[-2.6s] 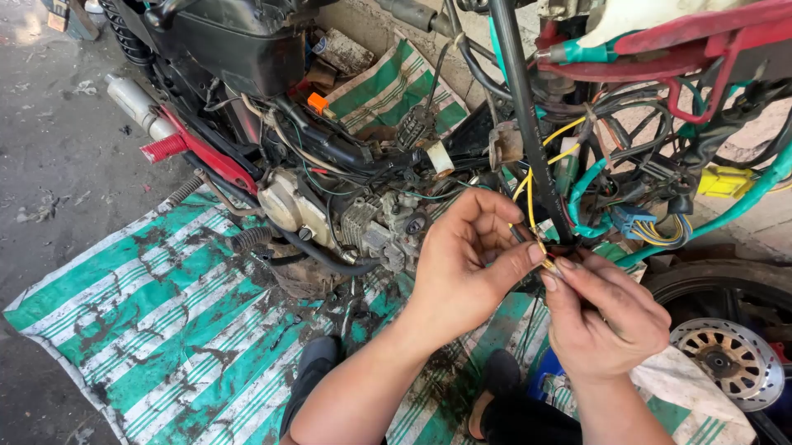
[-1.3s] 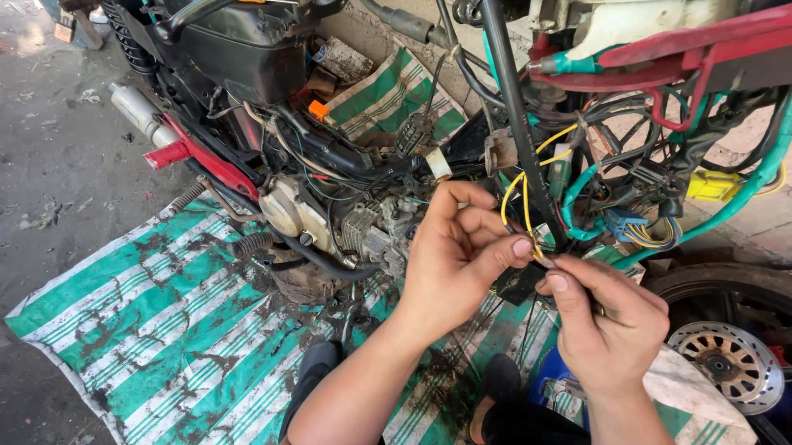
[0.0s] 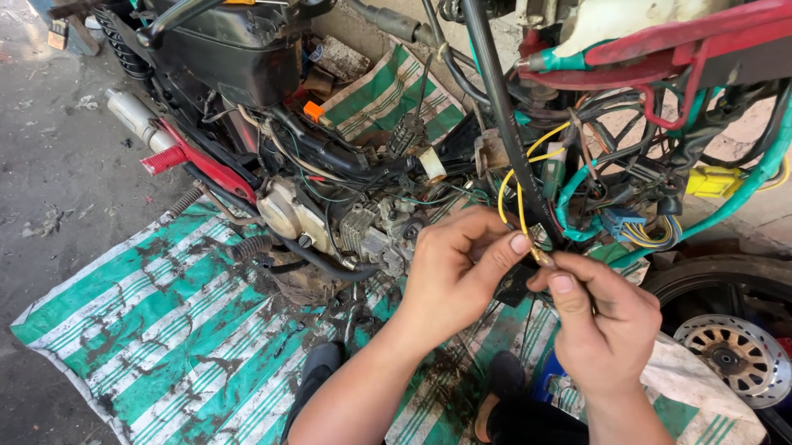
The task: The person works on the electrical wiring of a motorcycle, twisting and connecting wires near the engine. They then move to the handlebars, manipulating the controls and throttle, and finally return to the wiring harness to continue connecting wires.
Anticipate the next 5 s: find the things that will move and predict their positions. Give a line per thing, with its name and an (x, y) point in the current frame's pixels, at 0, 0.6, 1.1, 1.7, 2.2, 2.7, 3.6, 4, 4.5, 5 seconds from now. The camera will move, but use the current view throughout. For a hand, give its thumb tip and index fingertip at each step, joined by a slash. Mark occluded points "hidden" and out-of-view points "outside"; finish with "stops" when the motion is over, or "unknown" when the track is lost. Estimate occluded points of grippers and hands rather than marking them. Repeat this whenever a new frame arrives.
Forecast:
red wires with connectors: (544, 258) (548, 262) (544, 261) (546, 259) (548, 266) (542, 267) (546, 280) (547, 281) (538, 277) (561, 275)
left hand: (527, 238)/(512, 252) (529, 240)/(526, 259) (528, 240)/(522, 261) (529, 238)/(528, 259) (528, 244)/(526, 268) (507, 222)/(499, 245) (527, 236)/(539, 228) (533, 240)/(531, 245) (495, 221)/(504, 213) (518, 244)/(524, 223)
right hand: (558, 271)/(550, 260) (560, 270)/(550, 278) (558, 272)/(546, 276) (561, 269)/(548, 279) (563, 275)/(548, 283) (570, 328)/(620, 244) (573, 277)/(566, 279) (574, 279)/(586, 271) (559, 287)/(563, 281) (608, 264)/(618, 251)

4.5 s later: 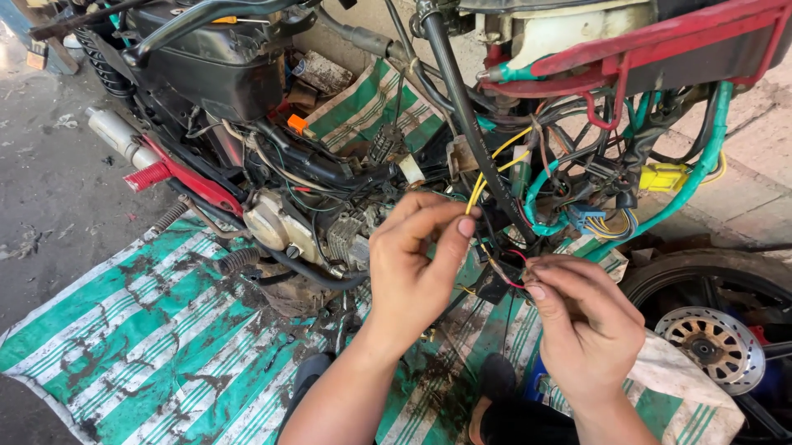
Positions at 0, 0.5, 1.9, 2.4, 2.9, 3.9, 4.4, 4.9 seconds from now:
yellow wires: (478, 192) (486, 207) (464, 189) (485, 208) (488, 202) (486, 211) stops
red wires with connectors: (514, 272) (535, 270) (519, 258) (528, 271) (517, 263) (516, 278) (521, 279) (515, 278)
left hand: (469, 220)/(477, 212) (493, 241)/(497, 222) (463, 236)/(463, 203) (499, 252)/(489, 228) (501, 247)/(502, 233) (504, 248)/(500, 233) (510, 249)/(510, 231) (502, 240)/(512, 236)
right hand: (533, 280)/(536, 274) (577, 256)/(585, 244) (588, 256)/(599, 249) (549, 256)/(566, 249) (530, 264)/(535, 243) (533, 278)/(536, 262) (560, 271)/(553, 255) (541, 280)/(540, 268)

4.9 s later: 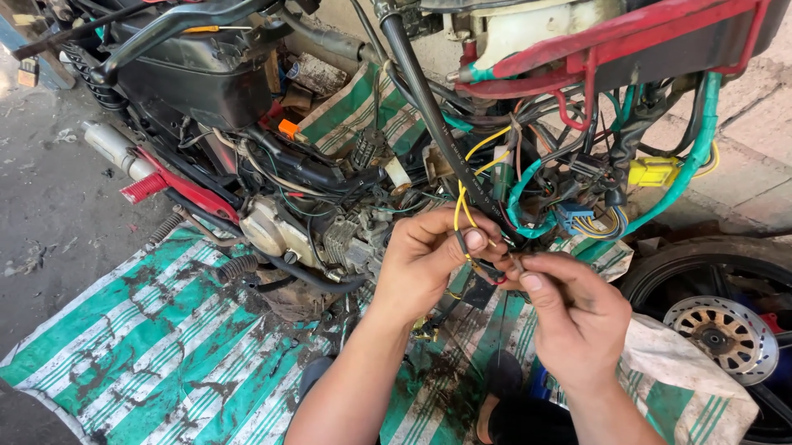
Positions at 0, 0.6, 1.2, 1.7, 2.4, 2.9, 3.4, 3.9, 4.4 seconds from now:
left hand: (483, 237)/(494, 232) (485, 232)/(495, 237) (489, 235)/(494, 233) (490, 233)/(494, 237) (484, 233)/(496, 260) (494, 232)/(494, 232) (498, 237)/(498, 243) (486, 233)/(491, 238) (492, 236)/(492, 235)
right hand: (529, 276)/(527, 264) (521, 271)/(517, 254) (516, 265)/(510, 253) (515, 263)/(512, 251) (525, 261)/(512, 251) (524, 258)/(512, 245) (522, 255)/(516, 241) (506, 258)/(503, 262) (507, 249)/(507, 255)

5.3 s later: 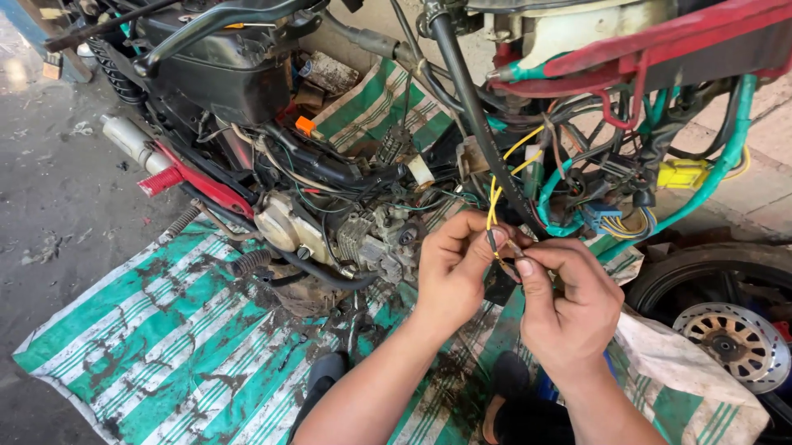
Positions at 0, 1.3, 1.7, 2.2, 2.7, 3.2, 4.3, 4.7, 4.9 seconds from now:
yellow wires: (494, 201) (494, 218) (494, 218) (494, 218) (494, 218) hidden hidden hidden hidden
red wires with connectors: (511, 262) (523, 276) (523, 276) (523, 276) (523, 276) hidden hidden hidden hidden
orange-handled pliers: hidden outside outside outside (357, 421) outside outside outside outside
left hand: (503, 232)/(509, 237) outside outside outside/(325, 397) (367, 409)/(370, 405) outside/(80, 434) outside outside outside
right hand: (527, 256)/(526, 258) outside outside outside outside outside/(407, 436) outside outside (184, 2)/outside

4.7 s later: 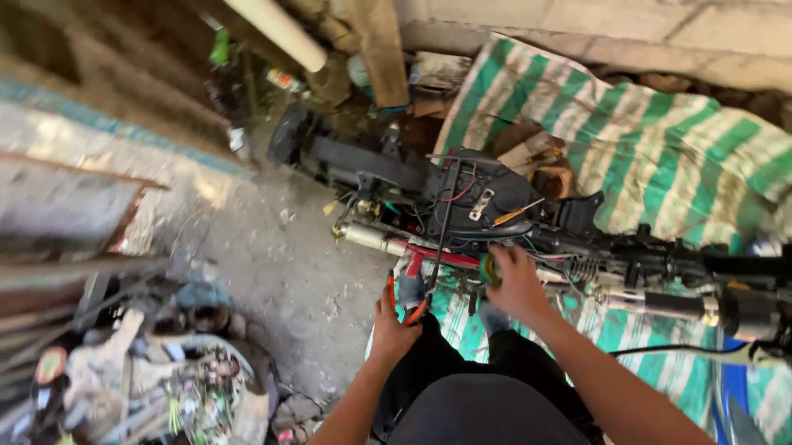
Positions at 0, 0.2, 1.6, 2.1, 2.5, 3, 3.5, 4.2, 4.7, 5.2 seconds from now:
orange-handled pliers: (402, 307) (387, 283) (485, 179) (477, 185) stops
green tape roll: (493, 268) (495, 197) (488, 192) stops
motorcycle handlebar with gauges: (761, 309) (761, 309) (761, 309) outside outside outside outside outside outside outside
left hand: (420, 324)/(386, 282) (406, 308)/(376, 263) (500, 187)/(466, 157) (579, 233)/(575, 224) (569, 239)/(561, 229) (530, 227)/(527, 214) (553, 226)/(555, 215) (550, 327)/(543, 328) (607, 315)/(587, 311) (680, 285)/(665, 280)
right hand: (489, 287)/(492, 246) (493, 219)/(506, 178) (559, 386)/(551, 384) (602, 273)/(595, 273) (686, 383)/(681, 381) outside outside outside outside outside

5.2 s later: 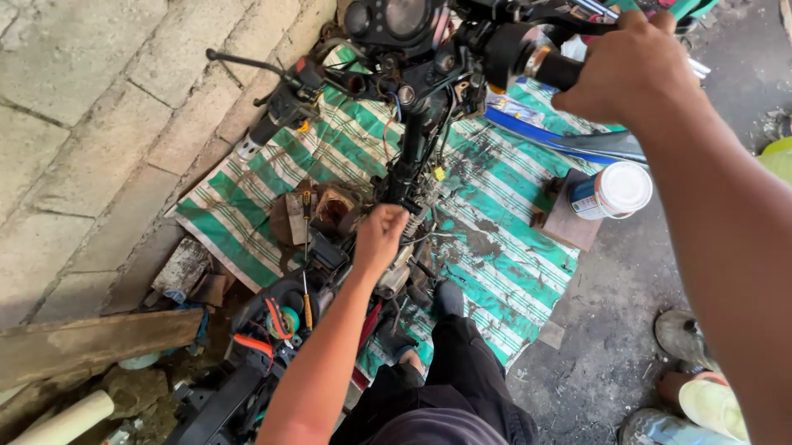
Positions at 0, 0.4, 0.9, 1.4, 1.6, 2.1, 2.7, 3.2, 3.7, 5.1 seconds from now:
left hand: (406, 213)/(404, 215) (413, 221)/(410, 221) (380, 165)/(379, 167) (386, 49)/(385, 72) (390, 45)/(388, 70) (391, 64)/(389, 75) (382, 67)/(383, 76) (396, 82)/(384, 89) (374, 72)/(373, 72) (385, 69)/(375, 77)
right hand: (553, 103)/(592, 60) (545, 108)/(587, 81) (557, 98)/(605, 72) (556, 104)/(605, 84) (549, 105)/(588, 84) (549, 108)/(580, 84) (548, 113)/(577, 86) (548, 112)/(578, 95) (542, 115)/(582, 98) (539, 128)/(578, 115)

